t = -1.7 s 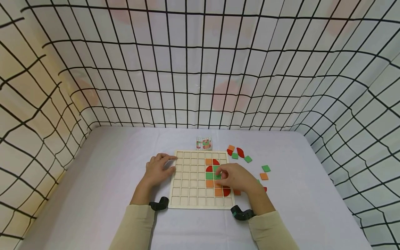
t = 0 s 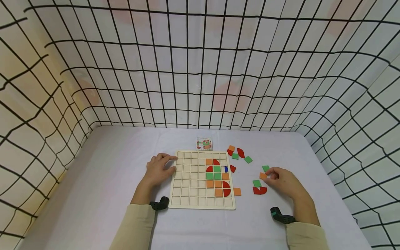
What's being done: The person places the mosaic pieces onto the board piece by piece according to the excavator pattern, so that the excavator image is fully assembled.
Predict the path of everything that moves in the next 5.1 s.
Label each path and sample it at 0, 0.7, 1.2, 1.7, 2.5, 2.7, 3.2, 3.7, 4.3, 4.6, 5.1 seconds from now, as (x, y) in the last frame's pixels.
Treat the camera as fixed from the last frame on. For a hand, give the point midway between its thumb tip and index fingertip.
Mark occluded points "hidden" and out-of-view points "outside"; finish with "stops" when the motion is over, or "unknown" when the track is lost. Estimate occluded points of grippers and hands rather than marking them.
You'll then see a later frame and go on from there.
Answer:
orange square tile: (263, 176) (256, 174) (243, 176) (226, 183) (213, 192) stops
right hand: (267, 178) (260, 176) (247, 177) (231, 185) (219, 194) (216, 193) (213, 194) (213, 193) (214, 192) (221, 182) (234, 169)

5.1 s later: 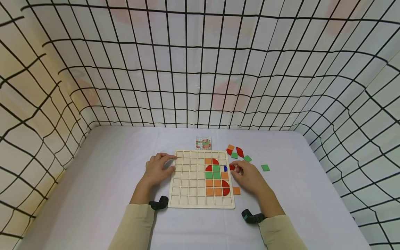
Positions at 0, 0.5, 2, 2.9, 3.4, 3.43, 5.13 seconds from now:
red quarter-circle tile: (232, 167) (232, 167) (233, 169) (214, 164) (204, 161) stops
right hand: (233, 168) (233, 168) (237, 169) (216, 165) (206, 162) (206, 162) (233, 157)

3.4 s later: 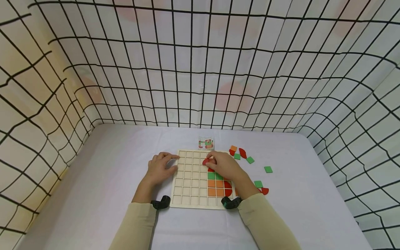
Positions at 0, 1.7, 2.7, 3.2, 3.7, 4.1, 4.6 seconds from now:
green square tile: (238, 157) (238, 157) (237, 158) (235, 158) (228, 158) (216, 162) (206, 169)
right hand: (208, 162) (236, 157) (241, 158) (240, 158) (232, 159) (220, 162) (210, 170)

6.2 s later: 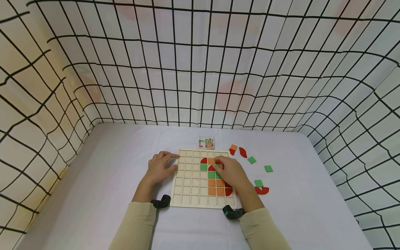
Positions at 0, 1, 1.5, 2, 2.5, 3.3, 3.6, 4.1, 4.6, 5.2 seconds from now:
green square tile: (252, 160) (252, 160) (251, 160) (242, 158) (229, 158) (212, 168) (206, 172) (204, 174) stops
right hand: (216, 163) (255, 161) (255, 161) (246, 159) (234, 161) (214, 170) (210, 174) (207, 175) stops

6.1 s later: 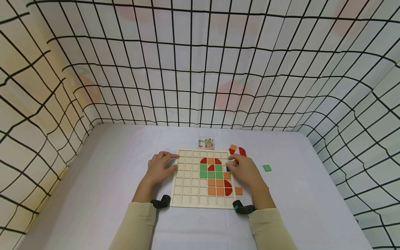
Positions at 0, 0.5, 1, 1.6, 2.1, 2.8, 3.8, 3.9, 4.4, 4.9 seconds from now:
red quarter-circle tile: (243, 154) (244, 155) (244, 155) (243, 159) (242, 161) (236, 163) (218, 169) (215, 170) (205, 179) (203, 181)
right hand: (230, 162) (245, 157) (246, 156) (246, 162) (244, 161) (239, 164) (221, 171) (219, 172) (208, 181) (206, 183)

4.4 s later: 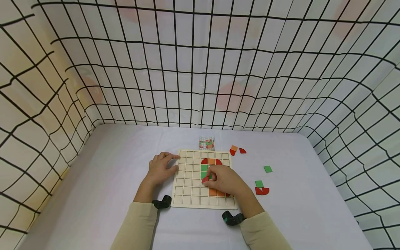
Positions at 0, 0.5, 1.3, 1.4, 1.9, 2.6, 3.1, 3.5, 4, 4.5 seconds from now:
red quarter-circle tile: (233, 153) (233, 153) (233, 153) (233, 153) (233, 153) (233, 152) (234, 152) (232, 154) (221, 167) (209, 186)
right hand: (209, 181) (207, 183) (208, 183) (210, 180) (232, 160) (237, 154) (238, 154) (235, 156) (224, 170) (213, 188)

